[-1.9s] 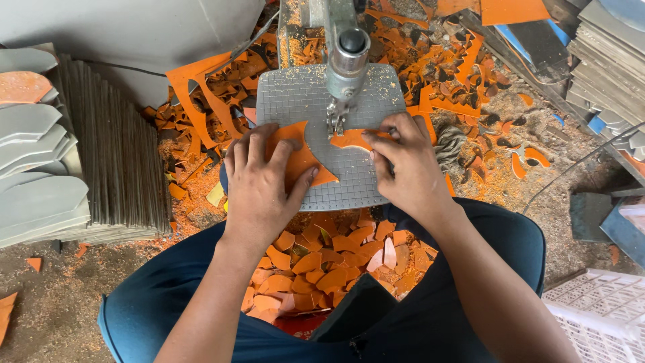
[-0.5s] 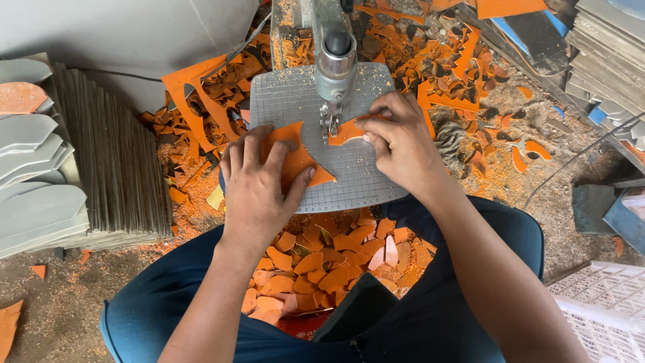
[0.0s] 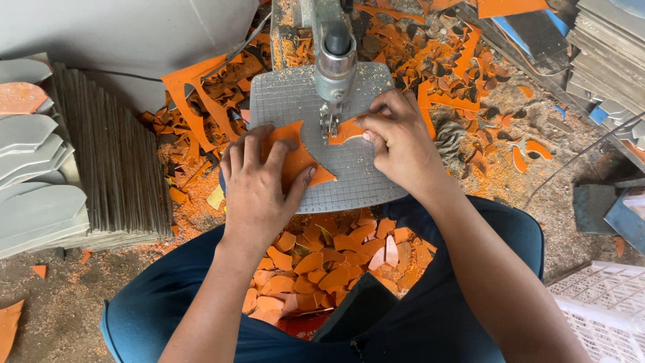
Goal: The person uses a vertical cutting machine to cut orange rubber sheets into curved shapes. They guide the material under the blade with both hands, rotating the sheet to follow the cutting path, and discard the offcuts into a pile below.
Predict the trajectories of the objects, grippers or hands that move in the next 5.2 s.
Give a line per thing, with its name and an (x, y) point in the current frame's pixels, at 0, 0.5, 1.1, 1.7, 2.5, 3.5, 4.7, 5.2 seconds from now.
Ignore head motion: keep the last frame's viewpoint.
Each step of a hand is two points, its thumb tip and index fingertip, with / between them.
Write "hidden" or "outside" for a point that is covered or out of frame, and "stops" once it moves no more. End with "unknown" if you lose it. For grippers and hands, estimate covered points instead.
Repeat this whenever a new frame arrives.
small curved orange rubber piece: (357, 128) (357, 127) (355, 130) (354, 132) (354, 131) (353, 135) stops
right hand: (374, 134)/(358, 123) (373, 134)/(359, 123) (370, 139)/(359, 130) (359, 144)/(360, 137) (358, 142)/(362, 136) (354, 144)/(360, 139) (346, 150)/(354, 145) (349, 147)/(356, 143)

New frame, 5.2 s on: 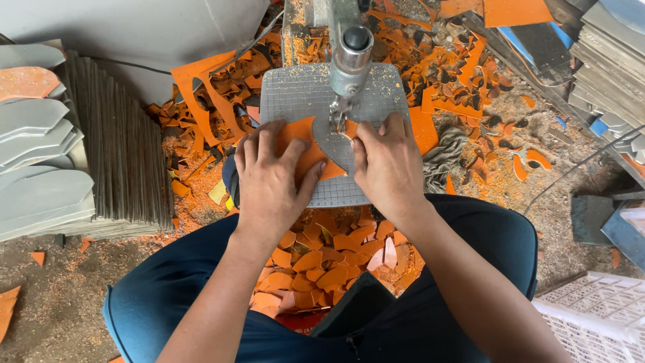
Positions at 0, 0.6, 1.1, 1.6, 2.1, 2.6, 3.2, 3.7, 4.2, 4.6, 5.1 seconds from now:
small curved orange rubber piece: (358, 133) (361, 124) (372, 151) (348, 234) hidden hidden hidden hidden hidden hidden hidden
large orange rubber sheet: (302, 149) (302, 149) (302, 149) (304, 157) (327, 183) (311, 161) (304, 149) (302, 143) (302, 136) (302, 131) (300, 131)
left hand: (320, 166)/(303, 144) (318, 166)/(301, 144) (318, 165)/(303, 145) (314, 194)/(309, 149) (338, 223)/(330, 163) (299, 193)/(303, 151) (320, 203)/(314, 143) (312, 200)/(313, 137) (300, 193)/(313, 136) (292, 187)/(312, 134) (290, 184)/(309, 132)
right hand: (355, 143)/(363, 139) (359, 132)/(370, 128) (376, 160)/(370, 134) (366, 215)/(354, 190) (360, 212)/(354, 178) (358, 188)/(357, 151) (349, 186)/(348, 145) (348, 187)/(349, 144) (350, 194)/(350, 153) (349, 194)/(349, 152) (342, 192)/(347, 148)

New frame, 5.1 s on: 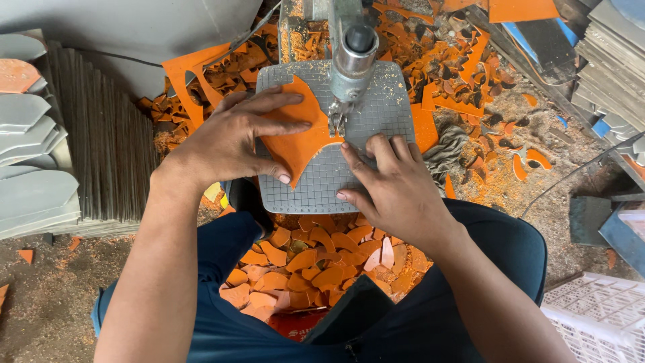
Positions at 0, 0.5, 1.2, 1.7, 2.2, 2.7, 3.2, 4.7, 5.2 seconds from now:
large orange rubber sheet: (296, 131) (296, 130) (296, 133) (294, 136) (292, 135) (292, 136) (301, 152) (325, 166) (323, 167)
left hand: (284, 187)/(306, 132) (285, 187)/(305, 131) (296, 189)/(303, 131) (301, 195)/(305, 137) (303, 193)/(302, 135) (308, 194)/(302, 136) (314, 189)/(305, 147) (324, 218)/(316, 164) (323, 217)/(315, 165)
right hand: (340, 197)/(346, 150) (339, 194)/(347, 148) (339, 189)/(350, 139) (345, 182)/(361, 137) (344, 180)/(359, 136) (345, 179)/(359, 136) (349, 176)/(355, 141) (361, 174)/(355, 140) (359, 174)/(353, 140)

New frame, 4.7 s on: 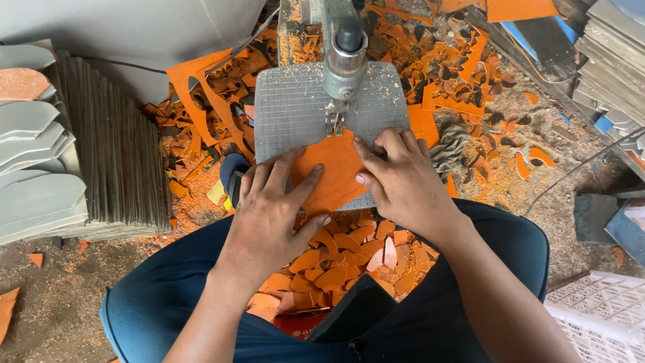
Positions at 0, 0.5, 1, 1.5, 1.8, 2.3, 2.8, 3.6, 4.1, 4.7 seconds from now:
large orange rubber sheet: (328, 171) (326, 172) (331, 169) (328, 168) (327, 166) (328, 165) (327, 162) (327, 158) stops
left hand: (327, 221)/(320, 169) (326, 220)/(319, 170) (322, 215)/(318, 168) (317, 214)/(314, 168) (320, 212)/(315, 165) (319, 210)/(315, 162) (319, 208)/(314, 161) (320, 203)/(314, 156) stops
right hand: (362, 178)/(356, 146) (361, 178)/(355, 146) (371, 191)/(359, 152) (369, 191)/(357, 153) (368, 188)/(357, 152) (369, 185)/(358, 150) (366, 185)/(356, 146) (365, 179)/(356, 142) (366, 178)/(358, 140) (368, 174)/(359, 136)

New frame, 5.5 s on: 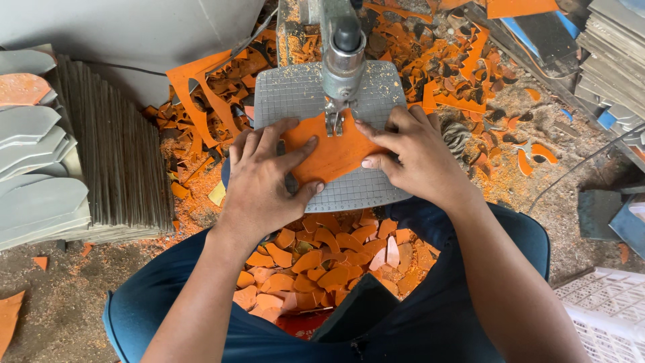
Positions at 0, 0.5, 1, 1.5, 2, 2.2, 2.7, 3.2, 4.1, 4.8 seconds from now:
large orange rubber sheet: (326, 149) (323, 144) (321, 141) (320, 136) (319, 131) (319, 130) (318, 128) (317, 124) (316, 118) (316, 113)
left hand: (318, 192)/(314, 145) (309, 188)/(311, 142) (306, 181)/(309, 134) (300, 177)/(306, 130) (299, 171)/(307, 125) (297, 169)/(307, 124) (296, 164)/(304, 133) (296, 159)/(303, 137) (294, 152)/(302, 129) (295, 145)/(301, 120)
right hand: (363, 168)/(357, 130) (360, 171)/(357, 134) (365, 163)/(357, 133) (360, 164)/(356, 130) (358, 164)/(356, 129) (357, 164)/(356, 129) (357, 161)/(358, 124) (354, 158)/(356, 117) (354, 153)/(356, 115) (351, 151)/(359, 116)

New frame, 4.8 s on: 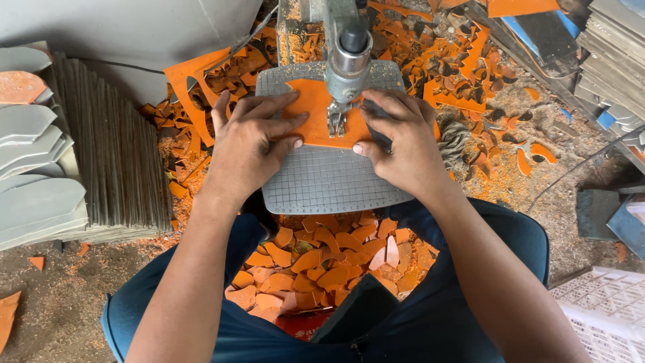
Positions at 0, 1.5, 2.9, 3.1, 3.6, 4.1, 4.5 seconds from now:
large orange rubber sheet: (321, 115) (321, 107) (324, 101) (324, 101) (327, 100) (328, 99) (311, 74)
left hand: (300, 147)/(307, 122) (324, 156)/(297, 114) (313, 134)/(302, 93) (313, 133)/(303, 92) (314, 123)/(307, 79) (316, 118)/(315, 72) (312, 95)/(303, 46)
right hand: (356, 152)/(364, 117) (367, 144)/(362, 112) (373, 140)/(366, 115) (373, 139)/(366, 114) (376, 142)/(369, 115) (377, 142)/(369, 116) (377, 136)/(372, 112)

